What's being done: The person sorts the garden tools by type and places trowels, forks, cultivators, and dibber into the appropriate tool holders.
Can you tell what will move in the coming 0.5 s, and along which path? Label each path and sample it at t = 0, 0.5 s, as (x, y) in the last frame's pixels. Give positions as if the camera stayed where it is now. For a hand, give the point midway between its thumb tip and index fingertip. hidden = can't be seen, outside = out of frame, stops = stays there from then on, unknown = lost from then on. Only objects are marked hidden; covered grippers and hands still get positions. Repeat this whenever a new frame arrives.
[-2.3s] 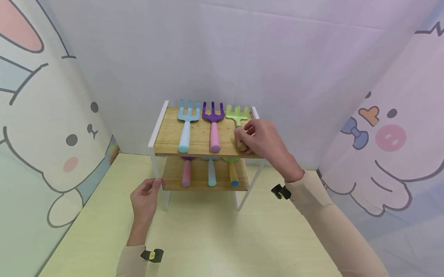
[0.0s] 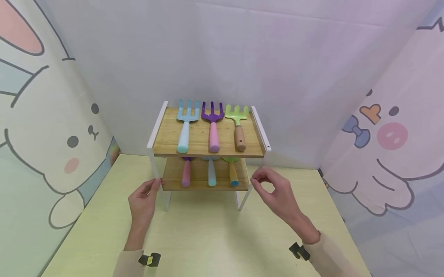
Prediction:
right hand: (254, 183) (253, 194)

